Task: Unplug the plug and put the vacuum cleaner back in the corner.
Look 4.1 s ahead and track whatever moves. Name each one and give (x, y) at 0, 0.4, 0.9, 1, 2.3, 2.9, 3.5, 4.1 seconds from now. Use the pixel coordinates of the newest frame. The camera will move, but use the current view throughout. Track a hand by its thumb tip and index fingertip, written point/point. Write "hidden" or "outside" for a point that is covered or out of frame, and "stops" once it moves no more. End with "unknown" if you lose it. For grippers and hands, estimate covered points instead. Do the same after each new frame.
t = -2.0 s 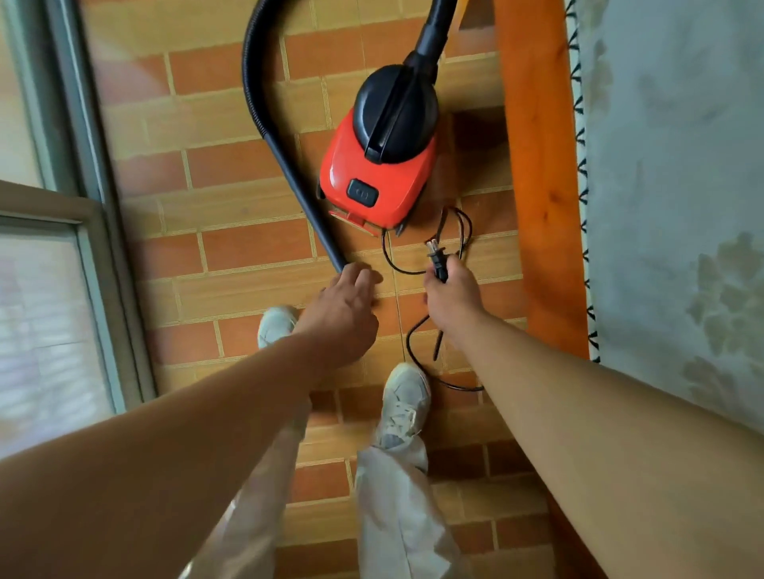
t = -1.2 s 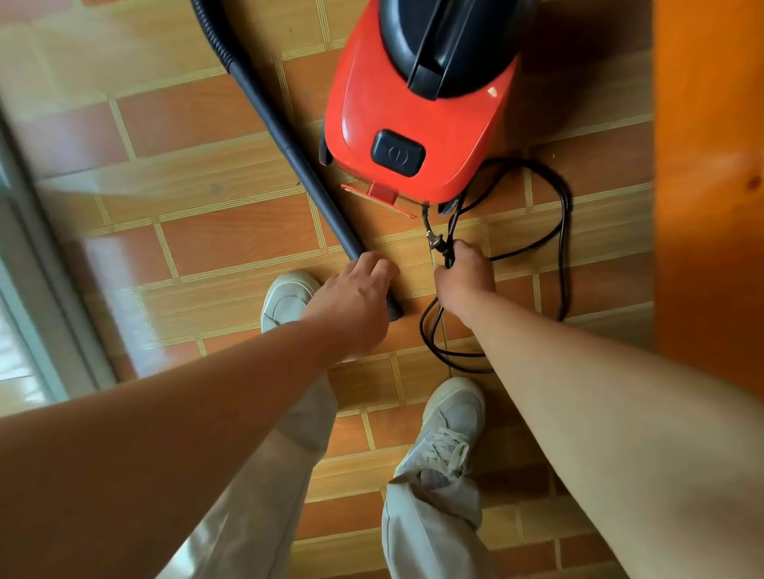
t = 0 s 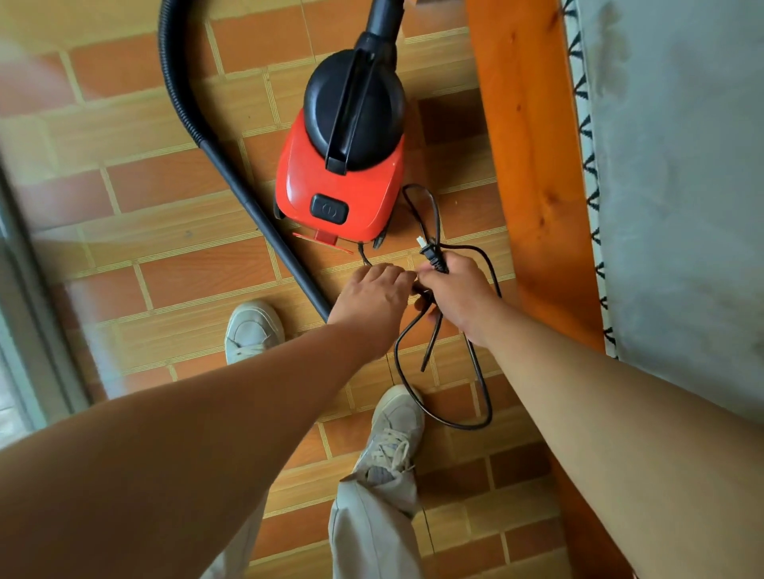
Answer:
red and black vacuum cleaner: (344, 146) (344, 146) (344, 146) (344, 146) (344, 154) (346, 163) (369, 170) (366, 171)
black power cord with plug: (444, 298) (455, 293) (434, 232) (432, 222) (335, 172) (337, 169) (370, 192) (366, 188)
black vacuum hose with tube: (272, 236) (272, 236) (272, 236) (272, 236) (272, 236) (272, 236) (253, 247) (245, 235)
left hand: (397, 301)/(412, 267) (387, 276)/(384, 274) (399, 231)/(409, 218) (391, 216)/(393, 218) (274, 216)/(285, 194) (259, 242)/(279, 219) (277, 277)/(291, 256) (262, 253)/(274, 243)
right hand: (422, 270)/(415, 271) (445, 286)/(444, 300) (425, 185)/(418, 184) (420, 182)/(413, 188) (333, 90)/(359, 103) (336, 106)/(352, 107) (358, 128)/(376, 121) (352, 130)/(371, 128)

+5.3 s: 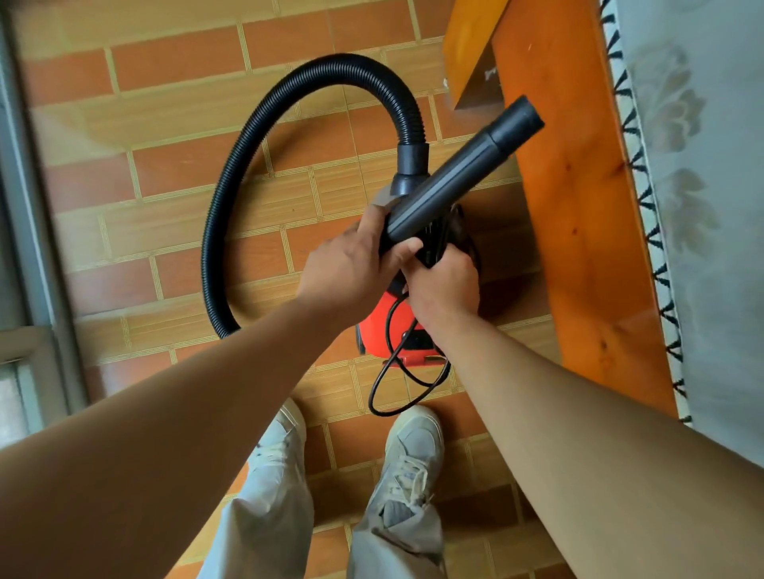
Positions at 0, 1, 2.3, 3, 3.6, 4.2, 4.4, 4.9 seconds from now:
red and black vacuum cleaner: (408, 286) (391, 281) hidden hidden hidden hidden hidden hidden
black power cord with plug: (420, 334) (411, 321) hidden hidden hidden hidden hidden hidden
black vacuum hose with tube: (388, 233) (341, 168) hidden hidden hidden hidden hidden hidden
left hand: (414, 238)/(382, 220) (354, 179)/(329, 197) unknown
right hand: (401, 244)/(412, 262) (380, 220)/(397, 223) unknown

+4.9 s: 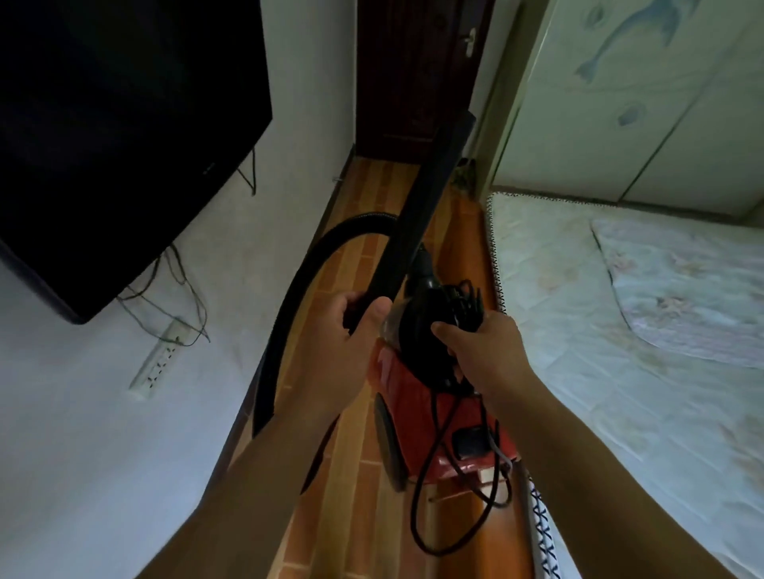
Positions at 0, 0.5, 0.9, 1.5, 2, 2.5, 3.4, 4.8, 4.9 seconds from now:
red and black vacuum cleaner: (432, 388) (457, 250) (450, 184) (450, 123) (467, 98) (465, 81) (510, 74) (590, 80) (599, 83)
black power cord with plug: (460, 420) (471, 268) (462, 196) (457, 132) (473, 106) (467, 86) (509, 77) (582, 83) (592, 86)
black vacuum hose with tube: (382, 293) (435, 189) (435, 131) (442, 82) (460, 62) (464, 47) (520, 46) (610, 54) (619, 55)
left hand: (383, 296)/(381, 297) (440, 191)/(437, 192) (440, 133)/(437, 132) (444, 82)/(443, 85) (462, 62)/(460, 65) (464, 46)/(464, 51) (520, 44)/(520, 50) (610, 51)/(609, 58) (619, 52)/(618, 58)
right hand: (436, 323)/(446, 331) (458, 214)/(465, 215) (450, 155)/(456, 156) (457, 100)/(459, 104) (471, 79)/(473, 81) (474, 66)/(476, 67) (524, 65)/(525, 62) (610, 71)/(610, 74) (620, 72)/(622, 78)

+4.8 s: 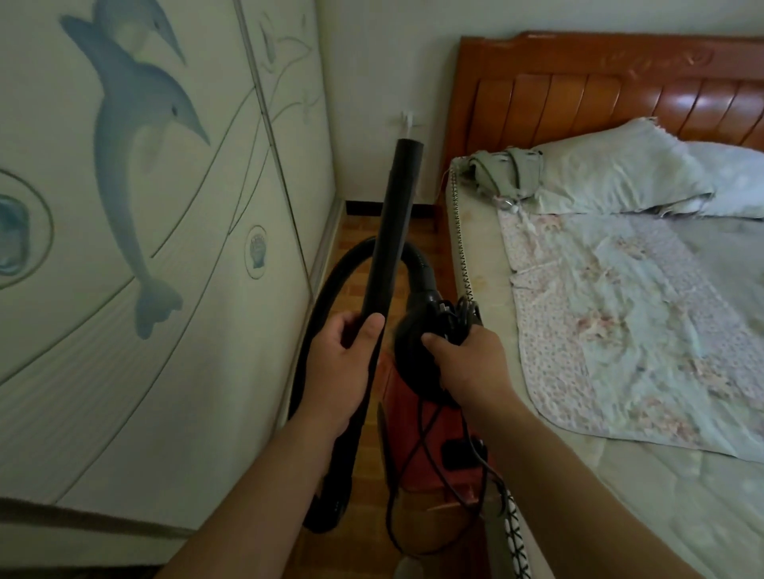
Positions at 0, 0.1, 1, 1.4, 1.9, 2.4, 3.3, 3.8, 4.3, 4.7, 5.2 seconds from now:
red and black vacuum cleaner: (430, 396) (430, 365) (419, 181) (428, 147) (412, 145) (409, 149) (390, 206) (390, 217) (389, 215) stops
black power cord with plug: (445, 430) (445, 390) (425, 185) (434, 150) (414, 149) (412, 155) (390, 212) (389, 223) (388, 222) (388, 220) (389, 216)
black vacuum hose with tube: (375, 310) (376, 285) (394, 130) (401, 101) (384, 118) (387, 136) (379, 195) (379, 210) (380, 212) (379, 211) (378, 204)
left hand: (379, 311)/(377, 314) (380, 284)/(379, 288) (397, 126)/(395, 136) (404, 95)/(401, 110) (385, 113)/(385, 122) (388, 131)/(386, 141) (379, 195)/(378, 197) (379, 208)/(377, 214) (380, 212)/(376, 215) (378, 212)/(377, 214) (380, 204)/(379, 206)
right hand: (425, 333)/(434, 335) (424, 306)/(434, 307) (422, 153)/(429, 163) (425, 126)/(431, 135) (411, 130)/(416, 138) (406, 142)/(411, 145) (390, 200)/(394, 204) (389, 211)/(394, 216) (385, 212)/(395, 214) (384, 209)/(396, 212) (388, 204)/(401, 208)

